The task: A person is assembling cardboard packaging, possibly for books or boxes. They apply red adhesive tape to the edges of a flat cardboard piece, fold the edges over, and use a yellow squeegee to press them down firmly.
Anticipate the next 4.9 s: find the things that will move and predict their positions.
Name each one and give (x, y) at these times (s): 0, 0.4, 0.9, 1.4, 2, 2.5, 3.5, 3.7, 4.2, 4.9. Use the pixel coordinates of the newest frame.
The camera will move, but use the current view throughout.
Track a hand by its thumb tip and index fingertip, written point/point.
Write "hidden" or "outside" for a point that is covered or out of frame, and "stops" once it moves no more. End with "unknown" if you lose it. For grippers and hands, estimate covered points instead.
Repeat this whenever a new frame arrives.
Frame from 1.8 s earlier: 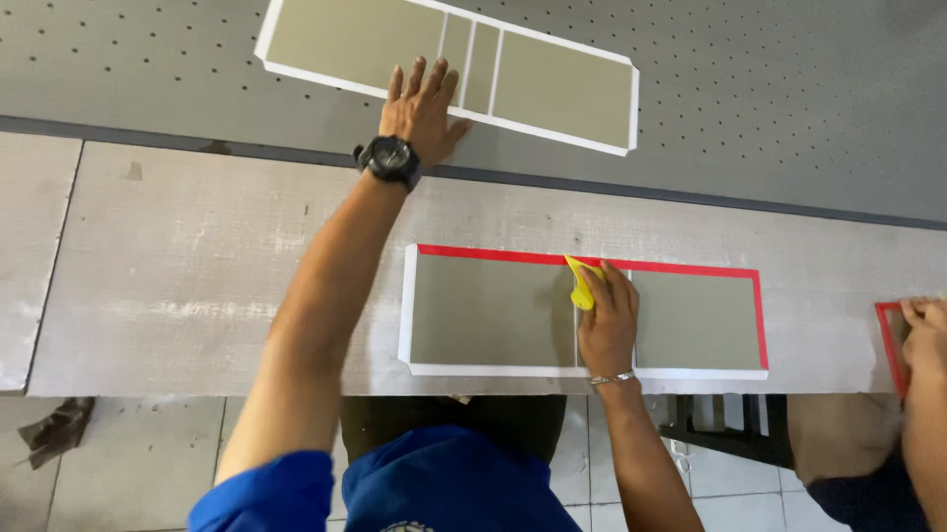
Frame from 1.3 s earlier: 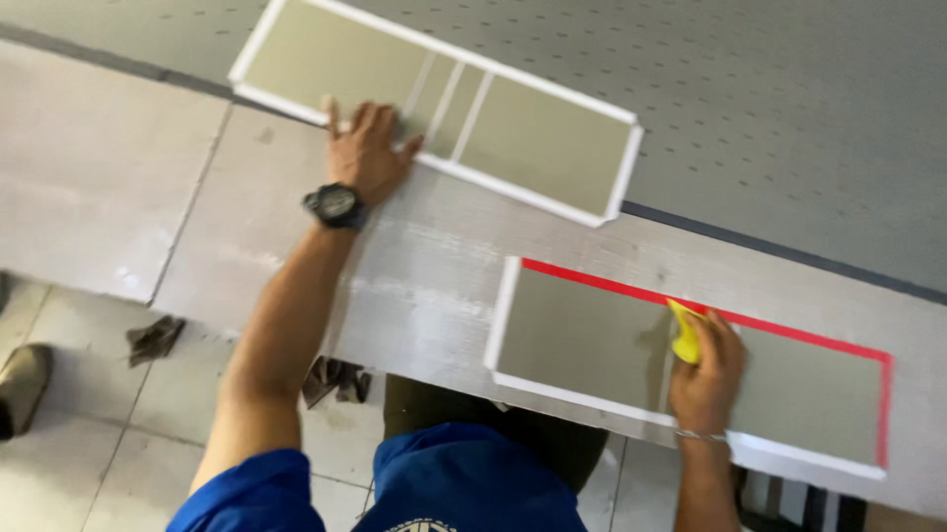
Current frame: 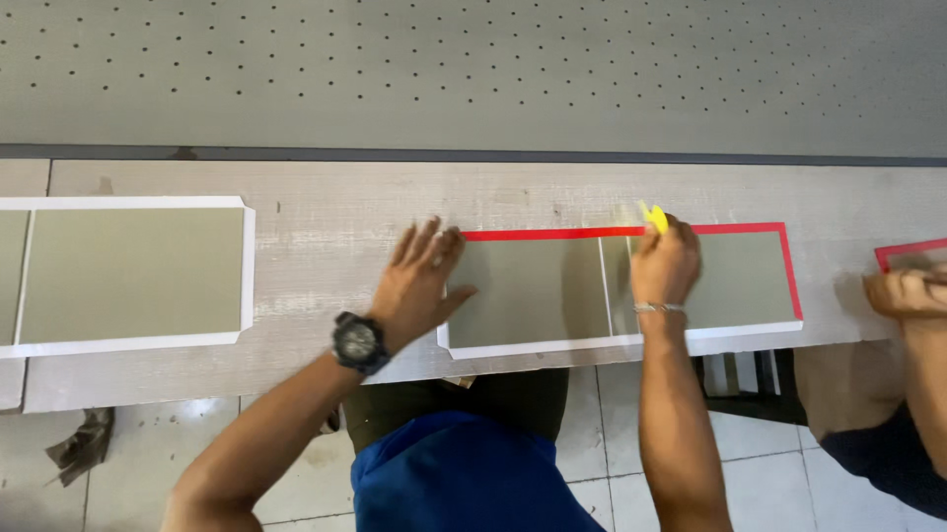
yellow plastic squeegee: (654, 219) (480, 232) (832, 286) (837, 402) (733, 346) (625, 311) (514, 319) (531, 324) (652, 336) (648, 324)
grey cardboard cover with red wrap: (621, 290) (621, 290) (621, 290) (611, 299) (476, 280) (480, 284) (421, 287) stops
grey cardboard cover with white flaps: (59, 276) (59, 276) (59, 276) (59, 276) (59, 276) (59, 276) outside (41, 260) (149, 291) (149, 291)
left hand: (475, 291)/(464, 237) (474, 300)/(464, 243) (591, 270)/(565, 216) (629, 253)/(608, 252) (496, 332)/(507, 333) (515, 290)/(529, 254) (133, 261)/(104, 240) (165, 237)/(172, 229) (571, 260)/(603, 223) (599, 271)/(616, 254)
right hand: (651, 227)/(657, 220) (480, 245)/(484, 234) (820, 290)/(823, 296) (836, 397)/(828, 396) (720, 342)/(731, 333) (618, 319)/(629, 316) (509, 326)/(532, 290) (527, 328)/(551, 295) (648, 339)/(662, 328) (636, 325)/(646, 327)

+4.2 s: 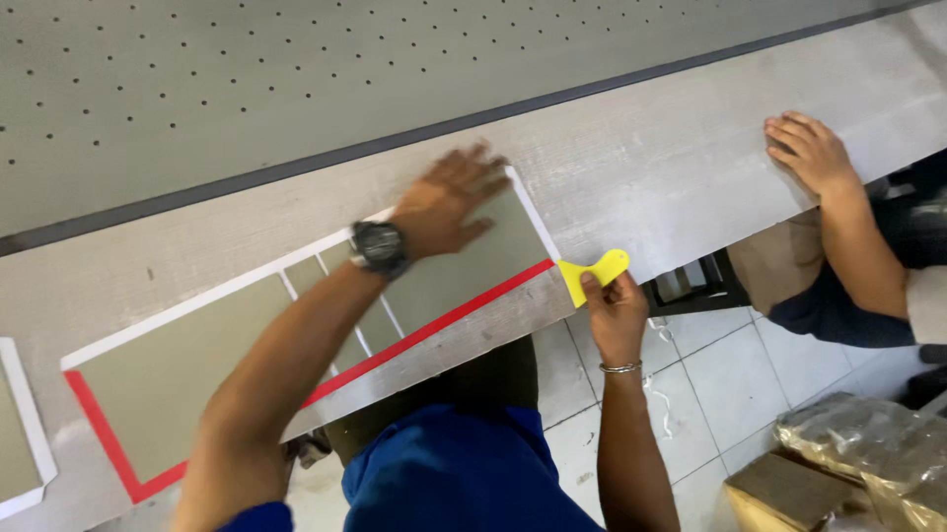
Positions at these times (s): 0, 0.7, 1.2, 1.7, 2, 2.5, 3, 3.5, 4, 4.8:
yellow plastic squeegee: (590, 275) (582, 266) (559, 239) (564, 204) (463, 237) (512, 176) (603, 273) (518, 167) (580, 207) (491, 247)
grey cardboard cover with red wrap: (329, 316) (329, 316) (329, 316) (329, 316) (329, 316) (334, 313) (347, 297) (352, 290) stops
left hand: (490, 227)/(510, 181) (522, 229)/(533, 207) (514, 204)/(523, 211) (495, 173)/(503, 175) (463, 156)/(490, 137) (454, 239)/(393, 194) (478, 245)/(432, 207) (487, 244)/(460, 211) (469, 257)/(458, 217) (465, 258)/(447, 232)
right hand: (587, 279)/(597, 265) (572, 271)/(582, 269) (555, 247)/(561, 247) (554, 211)/(559, 214) (474, 245)/(468, 236) (505, 178)/(503, 177) (592, 281)/(592, 277) (514, 186)/(512, 172) (576, 216)/(572, 207) (505, 246)/(482, 243)

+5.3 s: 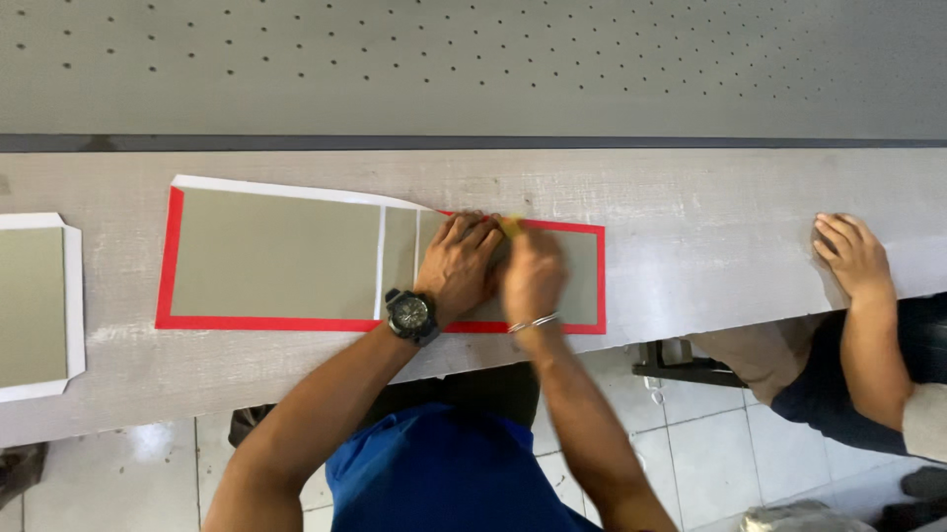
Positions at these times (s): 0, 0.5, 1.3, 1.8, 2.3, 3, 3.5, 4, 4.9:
yellow plastic squeegee: (507, 229) (585, 233) (547, 232) (655, 212) (525, 224) (587, 231) (589, 227) (529, 204) (427, 214)
grey cardboard cover with red wrap: (400, 266) (416, 268) (488, 271) (484, 271) (484, 271) (481, 279) (482, 273) stops
left hand: (499, 265)/(502, 232) (448, 263)/(430, 205) (514, 260)/(497, 216) (495, 273)/(492, 221) (485, 275)/(486, 228) (441, 272)/(425, 217) (441, 275)/(419, 220) (443, 272)/(418, 222) (411, 267)/(387, 215)
right hand: (520, 242)/(516, 233) (577, 232)/(583, 228) (560, 240)/(542, 228) (651, 220)/(652, 210) (523, 235)/(527, 238) (583, 233)/(585, 228) (586, 227)/(587, 218) (529, 212)/(524, 197) (432, 220)/(417, 214)

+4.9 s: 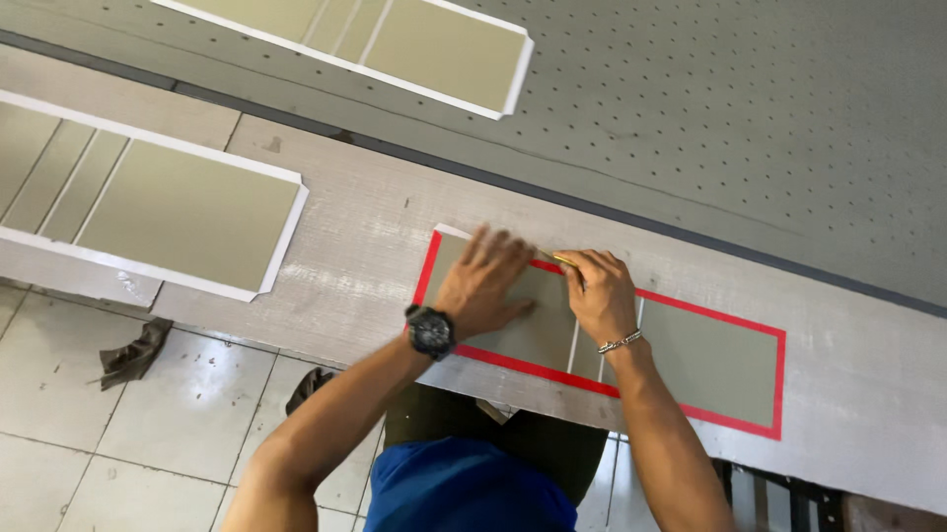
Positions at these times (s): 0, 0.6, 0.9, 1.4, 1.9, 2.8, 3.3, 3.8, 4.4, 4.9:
yellow plastic squeegee: (562, 262) (513, 296) (511, 273) (460, 262) (480, 263) (789, 327) (454, 245) (808, 396) (869, 293) (533, 152)
grey cardboard cover with red wrap: (596, 331) (596, 331) (596, 331) (596, 331) (596, 331) (596, 331) (596, 331) (596, 331) (644, 174) (568, 44)
grey cardboard cover with white flaps: (89, 189) (89, 189) (89, 189) (89, 189) (89, 189) (89, 189) (89, 189) (89, 189) (62, 182) (334, 254)
left hand: (534, 301)/(534, 250) (481, 276)/(493, 258) (459, 272)/(472, 247) (456, 277)/(444, 226) (459, 288)/(447, 238) (465, 286)/(428, 237) (459, 290)/(420, 230) (465, 275)/(437, 218) (246, 230)/(198, 209) (492, 342)/(466, 292)
right hand: (565, 268)/(554, 258) (522, 304)/(505, 292) (528, 286)/(515, 276) (469, 274)/(452, 265) (493, 281)/(478, 263) (783, 334)/(793, 342) (453, 262)/(458, 258) (795, 385)/(807, 397) (888, 292)/(878, 308) (543, 142)/(542, 139)

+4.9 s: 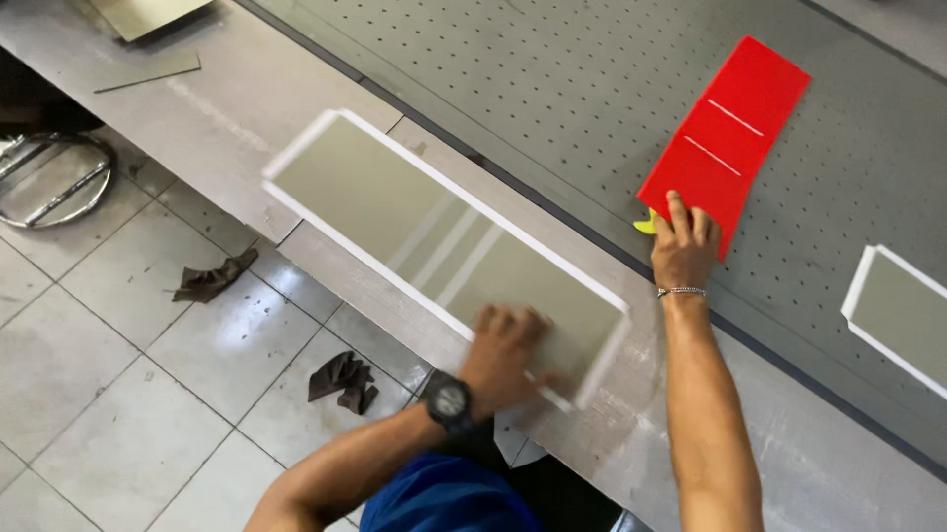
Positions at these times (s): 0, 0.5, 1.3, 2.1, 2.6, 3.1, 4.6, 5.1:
yellow plastic squeegee: (647, 223) (824, 352) outside outside (751, 470) (813, 447) (802, 442) (743, 454)
grey cardboard cover with red wrap: (725, 142) outside stops
grey cardboard cover with white flaps: (444, 251) (564, 337) (567, 358) (567, 361) (565, 361) (565, 361) (561, 353) (572, 350)
left hand: (557, 379)/(547, 325) (622, 369)/(652, 363) (625, 347)/(631, 330) (758, 458)/(797, 467) (775, 451)/(772, 458) (781, 420)/(791, 424) (678, 438)/(691, 369) (681, 438)/(690, 388)
right hand: (659, 218)/(659, 215) (819, 350)/(829, 345) outside outside (753, 480)/(756, 467) (793, 439)/(799, 431) (780, 441)/(789, 441) (739, 470)/(742, 449)

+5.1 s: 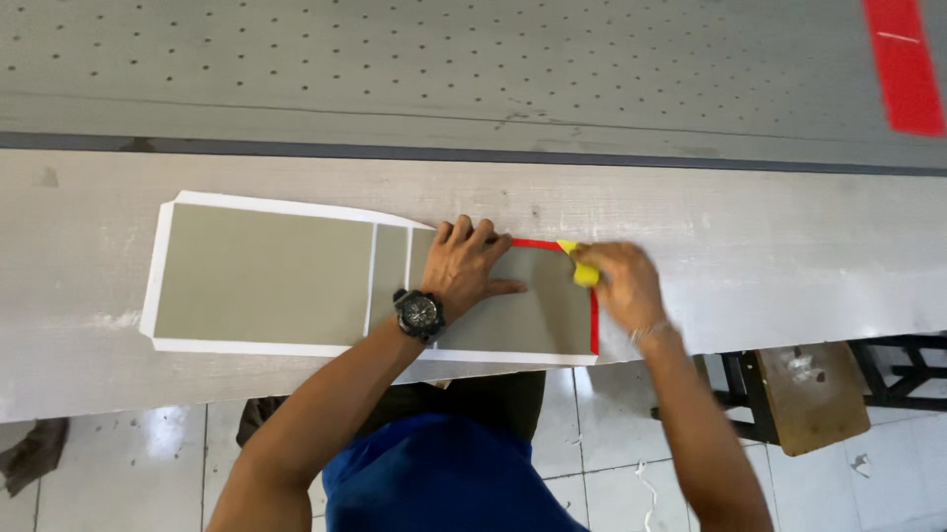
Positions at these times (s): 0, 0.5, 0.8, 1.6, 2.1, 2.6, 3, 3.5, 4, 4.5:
yellow plastic squeegee: (580, 263) (541, 270) (620, 245) (595, 205) (511, 279) (473, 232) (542, 219) (472, 245) (525, 210) (456, 199)
grey cardboard cover with white flaps: (391, 282) (391, 281) (389, 285) (437, 292) (458, 293) (458, 293) (458, 291) (502, 283) stops
left hand: (523, 291)/(506, 243) (499, 302)/(500, 249) (497, 305)/(492, 259) (457, 279)/(437, 231) (473, 279)/(458, 235) (446, 289)/(445, 256) (398, 288)/(370, 225) (457, 273)/(431, 226) (433, 283)/(420, 239) (376, 273)/(350, 220)
right hand: (584, 277)/(576, 260) (552, 281)/(532, 271) (614, 251)/(618, 242) (589, 205)/(590, 196) (519, 283)/(502, 283) (478, 248)/(472, 241) (541, 221)/(539, 213) (479, 252)/(464, 252) (529, 218)/(531, 207) (456, 207)/(450, 198)

